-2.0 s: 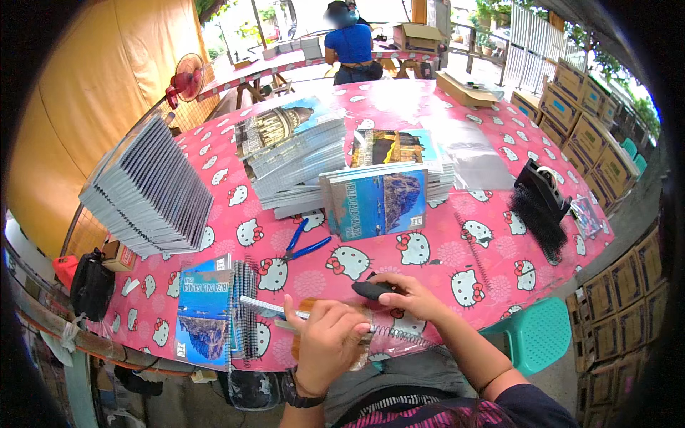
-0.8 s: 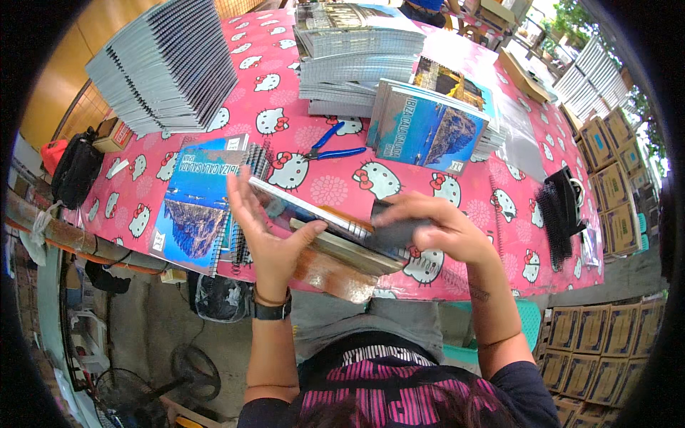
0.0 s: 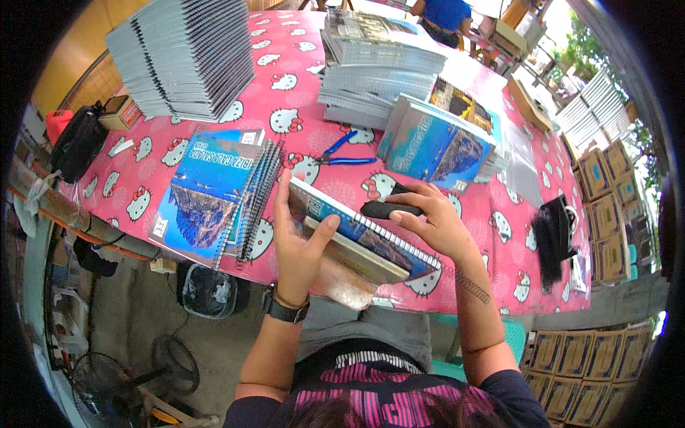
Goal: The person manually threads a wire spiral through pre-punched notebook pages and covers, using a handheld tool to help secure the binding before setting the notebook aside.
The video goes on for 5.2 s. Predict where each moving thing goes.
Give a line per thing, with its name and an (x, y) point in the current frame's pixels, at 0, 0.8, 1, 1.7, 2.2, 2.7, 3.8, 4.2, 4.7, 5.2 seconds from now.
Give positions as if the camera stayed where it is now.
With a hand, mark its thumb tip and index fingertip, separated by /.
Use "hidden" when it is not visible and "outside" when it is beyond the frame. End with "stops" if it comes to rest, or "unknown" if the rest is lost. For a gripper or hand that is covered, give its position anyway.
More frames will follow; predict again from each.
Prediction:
black rubber pad: (390, 208) (391, 195) (385, 185) (383, 198) stops
blue Ibiza notebook: (362, 233) (375, 235) (375, 235) (401, 241) (412, 250) (364, 204) (218, 181) stops
blue Ibiza notebook: (439, 148) (439, 148) (439, 148) (439, 148) (439, 148) (439, 148) (411, 169) (360, 208) (333, 235) (352, 227)
black wire spiral: (412, 250) (401, 239) (393, 234) (422, 234) (439, 241) (379, 177) hidden hidden hidden hidden
left hand: (337, 218)/(289, 174) (338, 216)/(304, 177) (338, 217)/(304, 177) (375, 223)/(363, 192) (413, 254)/(412, 231) (285, 201)/(270, 192) (328, 208)/(241, 147) (309, 224)/(282, 185) (274, 222)/(271, 190) (269, 180)/(281, 185)
right hand: (407, 223)/(392, 210) (388, 194)/(368, 192) (377, 193)/(362, 189) (416, 222)/(417, 179) (420, 253)/(426, 204) (484, 207)/(534, 146) (454, 173)/(466, 158) (426, 247)/(437, 216) (391, 261)/(398, 255) (495, 228)/(502, 213)

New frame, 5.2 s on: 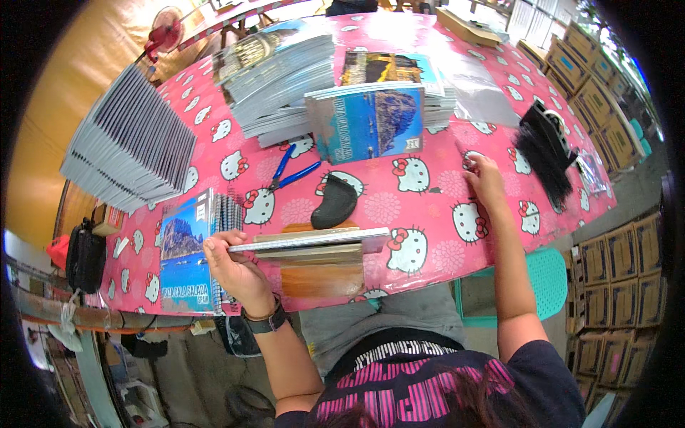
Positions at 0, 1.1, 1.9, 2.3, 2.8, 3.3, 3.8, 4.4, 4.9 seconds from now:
black rubber pad: (335, 202) (335, 202) (341, 209) (400, 220) (373, 222) (357, 213) (332, 209) (309, 200) (289, 206)
blue Ibiza notebook: (310, 242) (298, 240) (283, 240) (298, 242) (295, 237) (319, 237) (325, 235) stops
black wire spiral: (471, 182) (401, 228) (369, 267) (378, 261) (379, 260) (350, 255) (325, 252) (274, 258) (270, 255)
left hand: (214, 241)/(227, 239) (387, 236)/(372, 201) (391, 247)/(377, 229) (363, 249)/(332, 206) (358, 250)/(325, 203) (297, 237)/(235, 222) (282, 237)/(245, 220) stops
right hand: (469, 170)/(469, 152) (401, 239)/(386, 221) (349, 224)/(335, 195) (421, 214)/(386, 218) (396, 215)/(376, 214) (364, 214)/(359, 206) (337, 213)/(340, 201) (314, 195)/(303, 198) (291, 209)/(289, 203)

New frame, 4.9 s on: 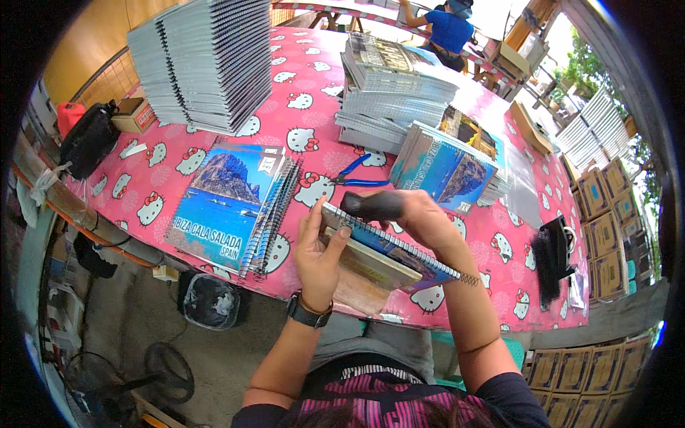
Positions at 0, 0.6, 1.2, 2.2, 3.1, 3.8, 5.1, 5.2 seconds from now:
black rubber pad: (372, 205) (397, 223) stops
blue Ibiza notebook: (387, 246) (432, 251) (440, 262) (265, 185) (229, 201) (233, 196) (236, 190) (236, 190)
black wire spiral: (400, 244) (443, 256) (446, 263) (334, 233) (284, 218) (269, 213) (269, 206) (269, 206)
wooden slotted stand: (366, 276) (366, 276) (366, 276) (366, 276) (366, 276) (366, 276) (366, 276) (372, 251)
left hand: (347, 229)/(323, 196) (415, 251)/(410, 229) (424, 261)/(428, 245) (169, 252)/(155, 229) (160, 227)/(178, 212) (162, 225)/(175, 214) (153, 211)/(150, 195) (210, 218)/(199, 195)
right hand: (378, 209)/(366, 202) (442, 261)/(450, 227) (441, 268)/(453, 246) (399, 164)/(396, 131) (290, 145)/(282, 148) (294, 145)/(289, 150) (339, 294)/(342, 256) (394, 279)/(402, 231)

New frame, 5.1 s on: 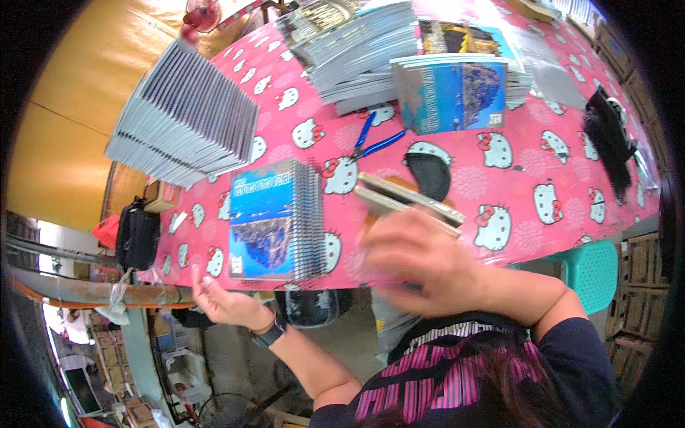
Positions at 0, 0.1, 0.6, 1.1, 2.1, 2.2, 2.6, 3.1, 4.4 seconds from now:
blue Ibiza notebook: (454, 95) (454, 95) (449, 93) (449, 87) (467, 173) (468, 168) (450, 194) (464, 208) (434, 204)
wooden slotted stand: (407, 209) (402, 223) (468, 227) (468, 236) stops
left hand: (205, 277)/(198, 266) (242, 268)/(226, 253) (474, 233)/(460, 194) (432, 174)/(389, 141) (415, 202)/(387, 166) (414, 202)/(388, 166) (390, 216)/(364, 171) (396, 199)/(390, 186) (364, 185)/(369, 181)
right hand: (382, 281)/(362, 251) (437, 241)/(419, 194) (461, 80)/(457, 60) (496, 96)/(500, 78) (526, 220)/(527, 205) (529, 215)/(531, 202) (521, 229)/(516, 193) (522, 204)/(513, 175) (558, 166)/(563, 152)

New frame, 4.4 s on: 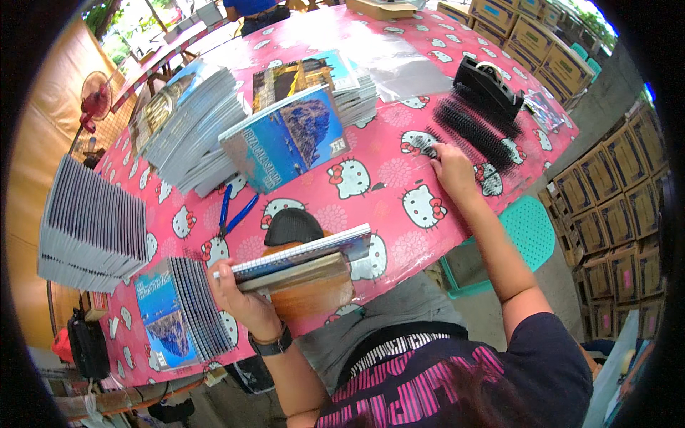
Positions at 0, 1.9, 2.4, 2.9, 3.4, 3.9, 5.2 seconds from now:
black rubber pad: (292, 226) (292, 226) (297, 226) (363, 203) (362, 191) (346, 211) (374, 201)
blue Ibiza notebook: (298, 257) (268, 269) (265, 269) (271, 264) (278, 266) (273, 269) (257, 268)
black wire spiral: (430, 152) (395, 244) (386, 246) (417, 217) (407, 216) (377, 233) (399, 216)
left hand: (223, 266)/(229, 259) (364, 253)/(357, 234) (372, 253)/(361, 237) (370, 252)/(355, 235) (348, 258)/(324, 241) (336, 258)/(303, 232) (356, 250)/(341, 236)
right hand: (433, 161)/(434, 145) (378, 236)/(349, 216) (298, 224)/(279, 210) (378, 226)/(361, 208) (389, 201)/(357, 201) (383, 203)/(352, 208) (408, 194)/(371, 204)

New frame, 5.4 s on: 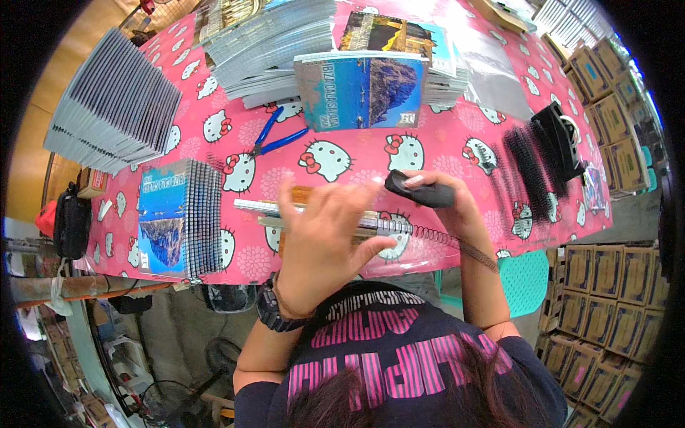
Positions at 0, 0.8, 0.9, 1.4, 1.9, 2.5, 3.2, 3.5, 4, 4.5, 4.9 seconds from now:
black rubber pad: (420, 190) (382, 224) (350, 180) (335, 189) (314, 177) (262, 187) (285, 206) stops
blue Ibiza notebook: (289, 213) (305, 213) (315, 208) (326, 210) (330, 210) (330, 207) (329, 210) (339, 216) (332, 221) (158, 221) (163, 217)
black wire spiral: (441, 236) (425, 235) (414, 210) (397, 217) (377, 216) (337, 210) (361, 208) (367, 203) (356, 200) (124, 234) (133, 227)
left hand: (381, 233)/(367, 210) (326, 226)/(268, 181) (313, 223)/(222, 182) (310, 216)/(244, 182) (283, 208)/(253, 181) (275, 207)/(256, 184) (304, 206)/(289, 185) (340, 213)/(323, 198) (334, 203)/(315, 189) (133, 269)/(127, 269) (142, 262)/(133, 262)
right hand: (473, 200)/(411, 186) (433, 212)/(384, 203) (404, 208)/(373, 190) (382, 193)/(360, 188) (355, 179)/(343, 176) (319, 179)/(309, 181) (340, 212)/(322, 166) (335, 218)/(340, 193) (330, 212)/(314, 175) (386, 67)/(387, 50) (411, 58)/(411, 42)

